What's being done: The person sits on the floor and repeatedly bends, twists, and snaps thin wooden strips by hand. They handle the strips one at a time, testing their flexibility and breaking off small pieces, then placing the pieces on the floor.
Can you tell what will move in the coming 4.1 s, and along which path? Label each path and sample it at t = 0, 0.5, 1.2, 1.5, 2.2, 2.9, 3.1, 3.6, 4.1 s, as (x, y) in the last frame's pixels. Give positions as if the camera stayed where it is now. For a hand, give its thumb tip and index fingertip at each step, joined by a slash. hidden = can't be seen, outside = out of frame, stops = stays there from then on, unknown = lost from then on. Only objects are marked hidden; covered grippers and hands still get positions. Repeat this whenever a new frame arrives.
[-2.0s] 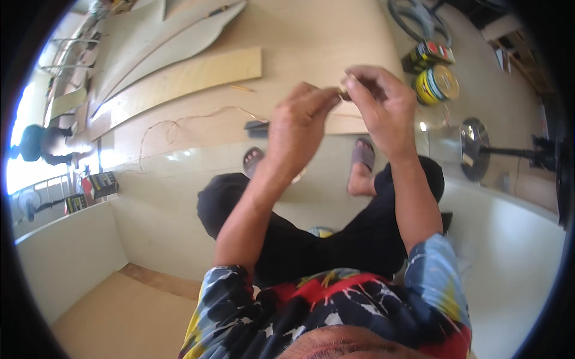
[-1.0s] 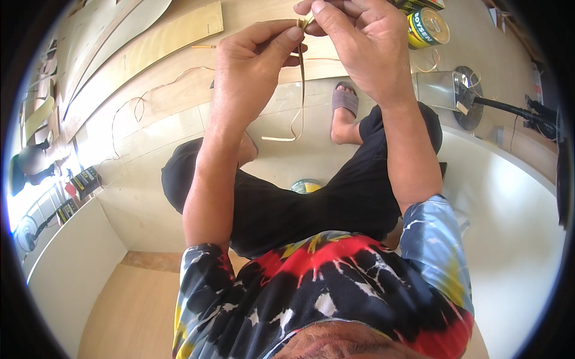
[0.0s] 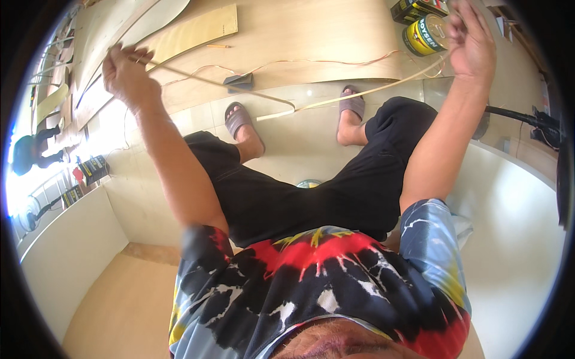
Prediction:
thin wooden veneer strip: (295, 109) (343, 107) (173, 48) (258, 50) (288, 52) (259, 1) outside (271, 28) (288, 45)
left hand: (116, 50)/(122, 44) (81, 196)/(82, 194) (135, 22)/(153, 12) outside outside outside outside (246, 3)/outside (246, 3)/outside
right hand: (464, 10)/(460, 4) (519, 75)/(516, 68) outside outside outside outside outside (257, 1)/outside (261, 1)/outside

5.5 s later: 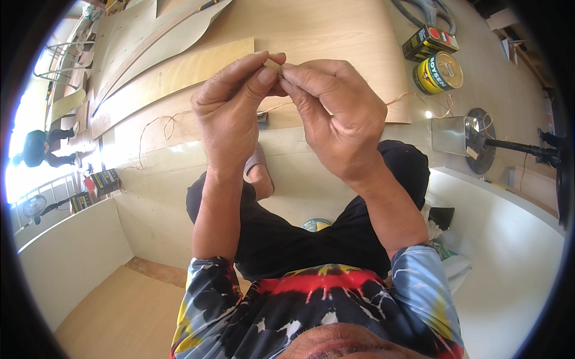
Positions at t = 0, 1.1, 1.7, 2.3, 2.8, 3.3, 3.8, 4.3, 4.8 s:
thin wooden veneer strip: (273, 68) (286, 68) (294, 69) (298, 70) (317, 113) (304, 127) (332, 178) (342, 178) (323, 126)
left hand: (267, 73)/(265, 52) (282, 79)/(275, 54) (288, 79)/(290, 60) (294, 76)/(289, 54) (296, 83)/(287, 59) (293, 80)/(280, 57) (298, 78)/(295, 66) (295, 74)/(294, 63) (283, 68)/(282, 57)
right hand: (287, 88)/(285, 70) (305, 97)/(303, 72) (313, 88)/(311, 73) (313, 87)/(312, 72) (315, 94)/(309, 77) (302, 94)/(300, 80) (308, 85)/(307, 75) (304, 84)/(303, 72) (305, 82)/(300, 79)

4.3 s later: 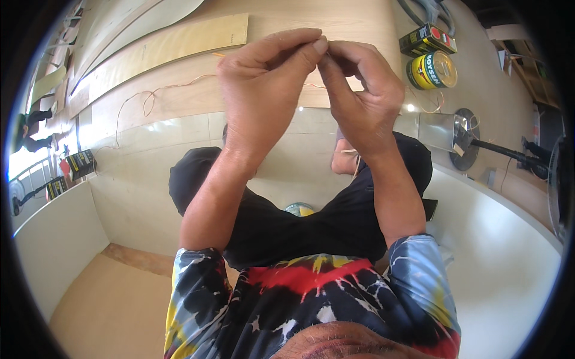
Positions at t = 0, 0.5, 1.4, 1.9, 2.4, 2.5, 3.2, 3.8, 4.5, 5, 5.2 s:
thin wooden veneer strip: (356, 162) (338, 106) (323, 46) (323, 41) (320, 53) (318, 54) (322, 52) (264, 71) (270, 64) (276, 66) (296, 52)
left hand: (318, 46)/(317, 35) (305, 37)/(302, 27) (316, 40)/(314, 23) (321, 52)/(317, 31) (312, 52)/(313, 41) (311, 54)/(310, 37) (319, 48)/(321, 48) (213, 33)/(235, 28) (233, 19)/(245, 21) (260, 34)/(262, 30) (299, 55)/(300, 40)
right hand: (324, 58)/(326, 45) (326, 56)/(318, 52) (320, 61)/(324, 53) (326, 57)/(330, 50) (319, 64)/(323, 61) (315, 65)/(317, 61) (315, 59)/(318, 53) (274, 93)/(276, 79) (282, 84)/(280, 76) (284, 79)/(277, 79) (297, 62)/(289, 64)

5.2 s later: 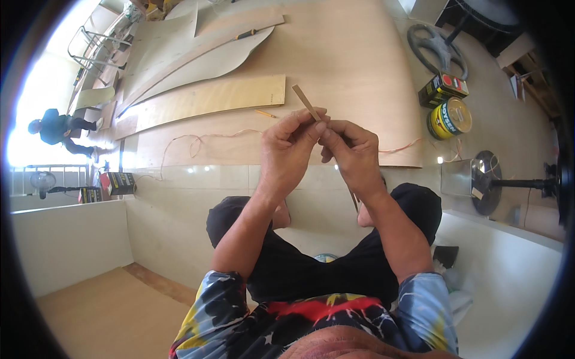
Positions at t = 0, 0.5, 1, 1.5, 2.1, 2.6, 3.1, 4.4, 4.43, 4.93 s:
thin wooden veneer strip: (319, 121) (307, 129) (304, 129) (306, 129) (316, 129) (345, 189) (334, 136) (300, 144) stops
left hand: (321, 123)/(321, 111) (283, 103)/(281, 93) (272, 100)/(269, 91) (275, 101)/(269, 92) (305, 118)/(301, 108) (313, 123)/(311, 113) (326, 120)/(322, 110) (236, 100)/(238, 94) (238, 98)/(239, 93) (240, 103)/(243, 94)
right hand: (320, 129)/(315, 130) (308, 147)/(312, 130) (315, 145)/(315, 132) (316, 143)/(316, 135) (320, 137)/(319, 136) (321, 133)/(319, 132) (329, 127)/(324, 123) (318, 161)/(314, 163) (318, 159)/(314, 162) (318, 154)/(313, 156)

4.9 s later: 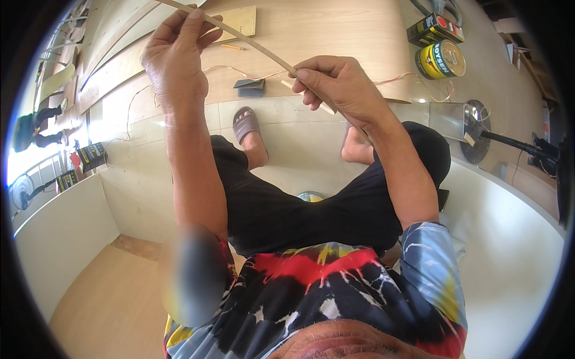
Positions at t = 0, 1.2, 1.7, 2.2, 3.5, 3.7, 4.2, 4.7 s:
thin wooden veneer strip: (274, 57) (286, 49) (324, 64) (295, 53) (284, 63) (280, 65) (274, 62) (235, 35)
left hand: (193, 16)/(199, 8) (213, 8)/(222, 1) (316, 38)/(318, 39) (253, 12)/(258, 12) (217, 6)/(219, 6) (210, 4)/(213, 5) (198, 4)/(203, 7) (207, 9)/(208, 11)
right hand: (298, 72)/(291, 77) (308, 65)/(303, 72) (315, 49)/(304, 50) (318, 61)/(308, 64) (305, 83)/(304, 85) (302, 87)/(300, 89) (303, 91)/(299, 88) (311, 95)/(307, 95)

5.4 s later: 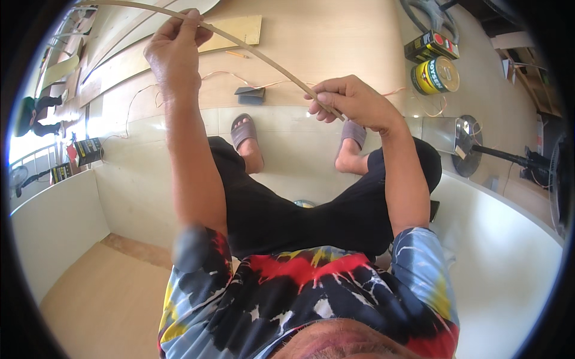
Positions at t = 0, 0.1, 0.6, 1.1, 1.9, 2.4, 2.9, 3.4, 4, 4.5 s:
thin wooden veneer strip: (238, 42) (229, 36) (213, 29) (206, 29) (193, 29) (184, 30) (190, 33) (269, 15) (292, 14) (297, 27)
left hand: (196, 11)/(197, 13) (198, 12)/(198, 13) (179, 17)/(183, 17) (178, 18)/(184, 19) (167, 20)/(174, 21) (167, 22)/(174, 20) (173, 20)/(169, 14) (295, 28)/(302, 29) (328, 57)/(325, 47) (318, 47)/(317, 42)
right hand: (319, 96)/(309, 100) (319, 93)/(311, 94) (327, 75)/(324, 63) (329, 73)/(328, 64) (323, 72)/(322, 71) (316, 84)/(313, 86) (310, 97)/(308, 100) (316, 77)/(313, 82) (324, 67)/(316, 73) (323, 71)/(320, 75)

